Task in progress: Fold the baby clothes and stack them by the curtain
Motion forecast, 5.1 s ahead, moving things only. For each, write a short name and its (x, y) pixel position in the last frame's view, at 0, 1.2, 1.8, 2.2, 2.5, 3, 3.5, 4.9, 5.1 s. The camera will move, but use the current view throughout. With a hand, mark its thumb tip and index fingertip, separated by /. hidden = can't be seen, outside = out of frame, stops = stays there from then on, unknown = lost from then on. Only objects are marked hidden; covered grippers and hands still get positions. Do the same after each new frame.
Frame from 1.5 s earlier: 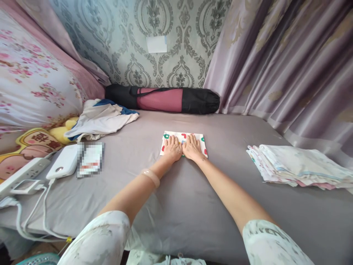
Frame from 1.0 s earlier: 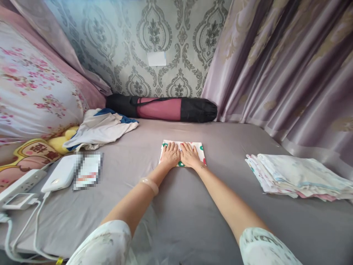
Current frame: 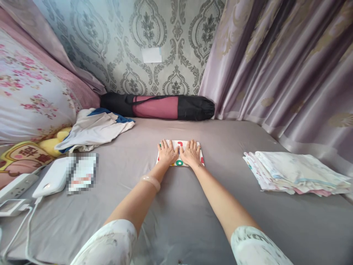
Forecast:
white baby garment with colorful letter print: (180, 153) (180, 153) (180, 154) (180, 154) (180, 151) (181, 131) (180, 154) stops
left hand: (178, 148)/(170, 141) (179, 152)/(176, 147) (168, 143)/(168, 141) (168, 143)/(169, 140) (168, 138)/(168, 139) (161, 128)/(169, 126) (154, 166)/(168, 163) (178, 150)/(177, 146) (179, 147)/(179, 141)
right hand: (181, 147)/(189, 141) (182, 153)/(181, 146) (189, 142)/(189, 142) (190, 143)/(189, 141) (192, 140)/(192, 142) (201, 133)/(193, 131) (202, 166)/(189, 164) (181, 150)/(178, 144) (182, 148)/(181, 141)

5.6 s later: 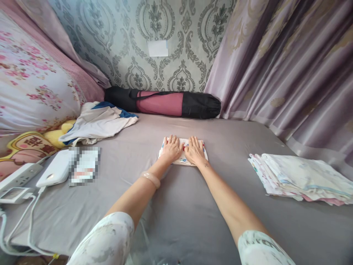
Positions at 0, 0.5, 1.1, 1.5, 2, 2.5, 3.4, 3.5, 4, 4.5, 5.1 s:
left hand: (183, 145)/(180, 139) (179, 145)/(175, 138) (183, 153)/(177, 144) (180, 151)/(176, 144) (177, 153)/(173, 145) (174, 151)/(172, 145) (159, 144)/(160, 140) (159, 144)/(160, 140) (159, 143)/(160, 139) (179, 145)/(180, 139) (184, 147)/(182, 139)
right hand: (187, 146)/(189, 138) (192, 146)/(196, 139) (188, 151)/(191, 143) (186, 150)/(188, 142) (181, 150)/(182, 142) (178, 146)/(179, 139) (168, 144)/(171, 138) (168, 144)/(171, 138) (163, 146)/(165, 138) (186, 146)/(187, 139) (189, 147)/(191, 139)

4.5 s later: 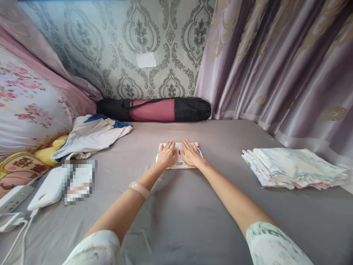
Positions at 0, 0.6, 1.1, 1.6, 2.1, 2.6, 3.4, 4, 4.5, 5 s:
white baby garment with colorful letter print: (180, 155) (180, 155) (180, 155) (180, 155) (180, 155) (180, 156) (180, 156) (227, 150) (292, 157) (304, 160)
left hand: (174, 150)/(175, 144) (180, 151)/(177, 144) (175, 151)/(171, 144) (177, 153)/(173, 146) (178, 153)/(175, 147) (162, 153)/(156, 154) (164, 152)/(157, 152) (202, 143)/(196, 143) (262, 151)/(253, 149) (284, 155)/(273, 154)
right hand: (182, 150)/(182, 143) (185, 150)/(186, 143) (189, 149)/(191, 143) (187, 152)/(187, 144) (187, 151)/(185, 146) (197, 151)/(203, 152) (198, 153)/(201, 153) (249, 146)/(250, 147) (317, 150)/(324, 147) (329, 147)/(339, 147)

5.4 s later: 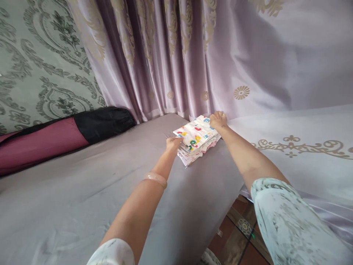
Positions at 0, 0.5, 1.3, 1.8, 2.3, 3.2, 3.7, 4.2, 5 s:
left hand: (185, 137)/(182, 138) (183, 139)/(182, 143) (198, 143)/(188, 135) (174, 150)/(167, 142) (121, 167)/(114, 163) (121, 168)/(113, 164) (121, 167)/(114, 163) (121, 166)/(114, 163) outside
right hand: (210, 119)/(211, 119) (211, 125)/(211, 125) (195, 126)/(195, 126) (190, 123)/(192, 120) (183, 133)/(185, 130) (189, 126)/(190, 123) (201, 126)/(204, 125) (147, 152)/(145, 152) (120, 173)/(117, 171)

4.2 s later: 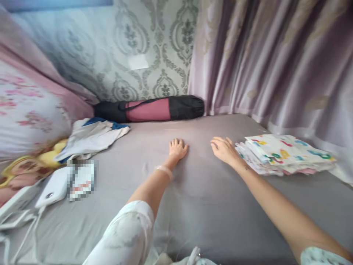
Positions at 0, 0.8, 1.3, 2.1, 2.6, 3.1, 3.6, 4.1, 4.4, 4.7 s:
white long-sleeved baby shirt: (91, 140) (91, 140) (91, 137) (99, 131) (132, 131) (143, 138) (146, 140) (179, 145) (186, 155) (185, 154)
left hand: (187, 145)/(181, 141) (93, 148)/(95, 144) (64, 159)/(67, 155) (88, 127)/(92, 122) (134, 118)/(137, 118) (148, 123)/(153, 123) (149, 129)/(152, 127) (170, 139)/(171, 134) (181, 145)/(183, 145) (180, 140)/(182, 138)
right hand: (213, 144)/(210, 143) (184, 150)/(182, 147) (184, 150)/(182, 147) (184, 150)/(182, 147) (167, 144)/(164, 144) (156, 139)/(157, 140) (160, 135)/(161, 137) (185, 135)/(186, 138) (191, 144)/(191, 145) (186, 141)/(187, 143)

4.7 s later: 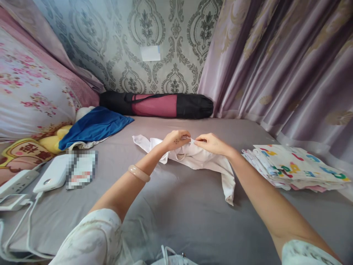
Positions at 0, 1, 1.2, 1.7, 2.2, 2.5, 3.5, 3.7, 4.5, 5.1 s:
white long-sleeved baby shirt: (193, 156) (187, 152) (185, 143) (178, 128) (184, 117) (186, 106) (186, 117) (187, 118) (174, 174) (176, 176)
left hand: (188, 140)/(190, 139) (166, 139)/(163, 143) (158, 124)/(156, 126) (149, 97)/(146, 98) (153, 85)/(151, 87) unknown
right hand: (195, 143)/(195, 145) (205, 144)/(204, 143) (210, 129)/(208, 128) (212, 96)/(211, 98) (214, 84)/(213, 88) (217, 81)/(215, 83) (217, 84)/(216, 89) (218, 88)/(217, 90) (203, 118)/(206, 122) (192, 140)/(193, 141)

